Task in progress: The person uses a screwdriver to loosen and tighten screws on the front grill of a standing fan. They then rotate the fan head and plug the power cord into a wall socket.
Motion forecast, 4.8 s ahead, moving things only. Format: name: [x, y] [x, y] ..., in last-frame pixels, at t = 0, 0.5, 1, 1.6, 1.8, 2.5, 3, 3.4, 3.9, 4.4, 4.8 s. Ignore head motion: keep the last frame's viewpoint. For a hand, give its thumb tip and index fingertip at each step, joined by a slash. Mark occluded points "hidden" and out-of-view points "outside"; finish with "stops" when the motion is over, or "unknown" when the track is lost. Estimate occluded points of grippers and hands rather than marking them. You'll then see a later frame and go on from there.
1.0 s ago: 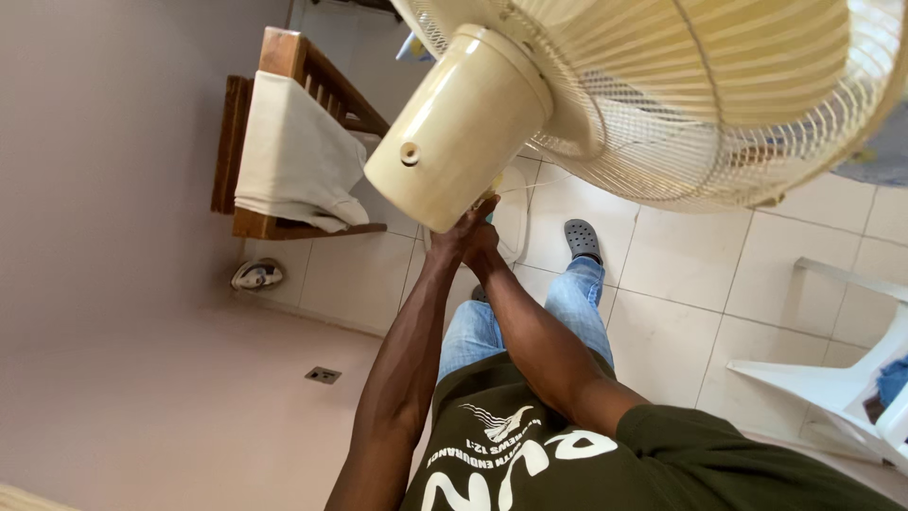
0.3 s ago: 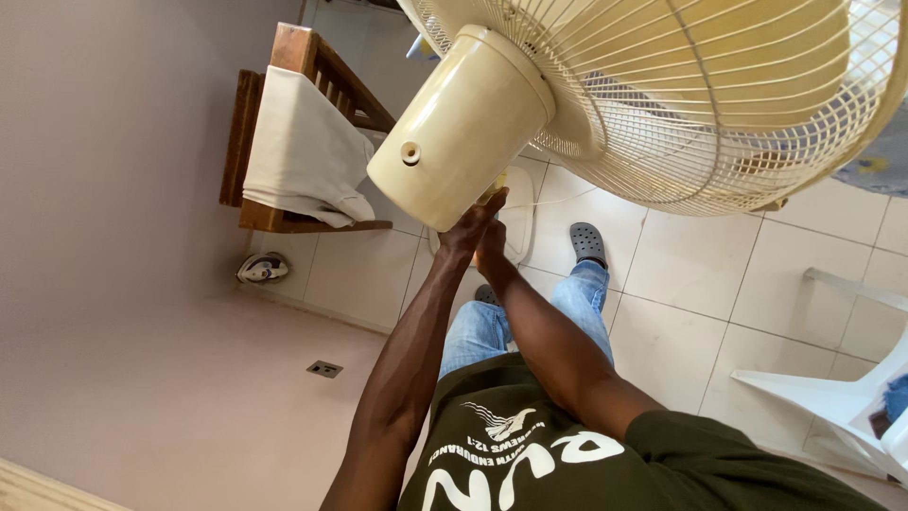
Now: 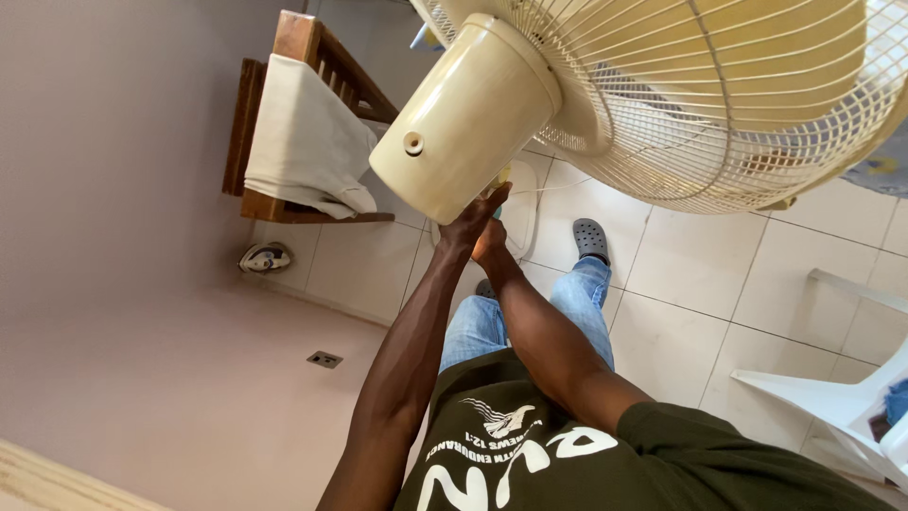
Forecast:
cream standing fan: [570, 97] [571, 114] [586, 125] [595, 108] [593, 109] [798, 19] outside stops
white power plug with cord: hidden hidden hidden outside outside outside outside [711, 173] [543, 258] [446, 221] [452, 236]
left hand: [508, 193]/[490, 181] [508, 198]/[491, 185] [514, 201]/[494, 191] [518, 197]/[499, 188] [519, 199]/[497, 186] [518, 192]/[496, 186] [733, 221]/[709, 208] [723, 190]/[708, 180] [545, 261]/[539, 255] [501, 250]/[481, 251] [509, 255]/[494, 256]
right hand: [481, 198]/[472, 191] [475, 205]/[485, 207] [480, 209]/[489, 206] [494, 204]/[489, 205] [493, 203]/[489, 205] [650, 149]/[639, 154] outside [714, 173]/[702, 169] [554, 270]/[542, 264] [443, 220]/[435, 212] [450, 234]/[444, 227]

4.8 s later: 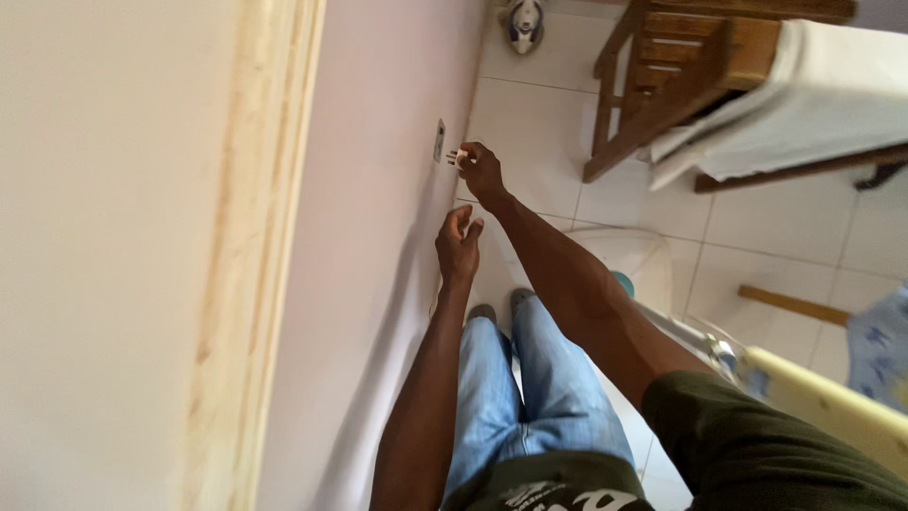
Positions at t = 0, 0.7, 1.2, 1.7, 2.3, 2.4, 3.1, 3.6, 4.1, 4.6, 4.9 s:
cream standing fan: [809, 397] [809, 397] [809, 397] [809, 397] [732, 225] [723, 216] [672, 197] [662, 163] [546, 161] stops
white power plug with cord: [461, 156] [438, 140] [324, 174] stops
left hand: [480, 219]/[469, 207] [482, 250]/[474, 240] [485, 260]/[482, 254] [568, 251]/[564, 225] [621, 222]/[588, 189] [622, 224]/[595, 183] [587, 216]/[581, 194] [570, 269]/[567, 254] [537, 436]/[533, 430] [605, 451]/[627, 455] [688, 485]/[699, 477]
right hand: [459, 153]/[461, 144] [434, 148]/[438, 137] [495, 206]/[503, 196] [616, 228]/[653, 223] [566, 222]/[592, 206] [559, 240]/[589, 219] [723, 371]/[697, 314] [695, 362]/[686, 326] [603, 470]/[594, 466] [700, 505]/[687, 485] outside/[760, 509]

